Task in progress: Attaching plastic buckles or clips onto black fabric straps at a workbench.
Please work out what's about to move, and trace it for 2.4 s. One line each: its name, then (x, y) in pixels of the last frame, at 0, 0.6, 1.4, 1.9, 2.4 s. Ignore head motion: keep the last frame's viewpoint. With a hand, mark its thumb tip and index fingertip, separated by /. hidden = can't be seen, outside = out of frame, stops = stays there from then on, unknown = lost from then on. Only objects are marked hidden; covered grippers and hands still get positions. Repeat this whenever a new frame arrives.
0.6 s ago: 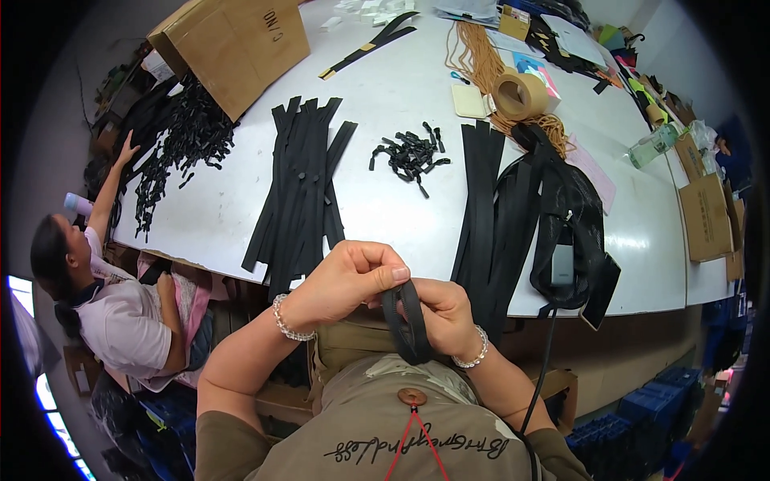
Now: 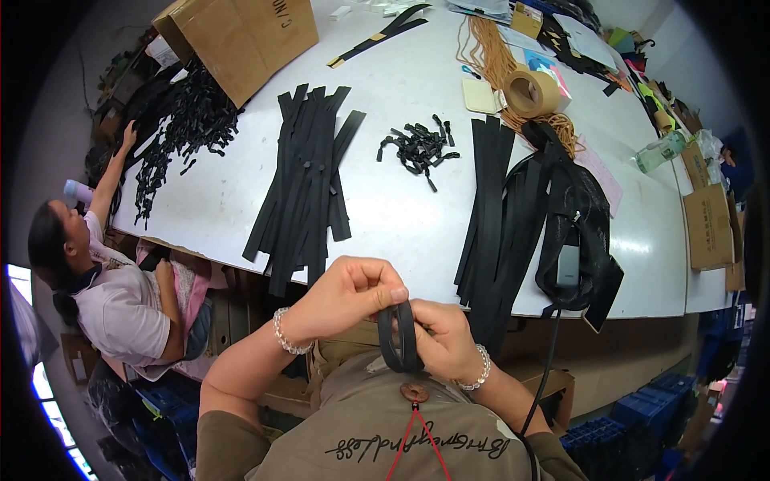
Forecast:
black zipper strap with slider: (404, 342) (394, 319) (396, 312) (326, 266) hidden
left hand: (404, 291)/(401, 303) (371, 244)/(388, 278) (388, 253)/(400, 261) (311, 196)/(324, 202) (301, 145)/(278, 124)
right hand: (403, 328)/(397, 327) (403, 336)/(393, 340) (403, 316)/(391, 321) (399, 317)/(392, 290) (414, 330)/(407, 321)

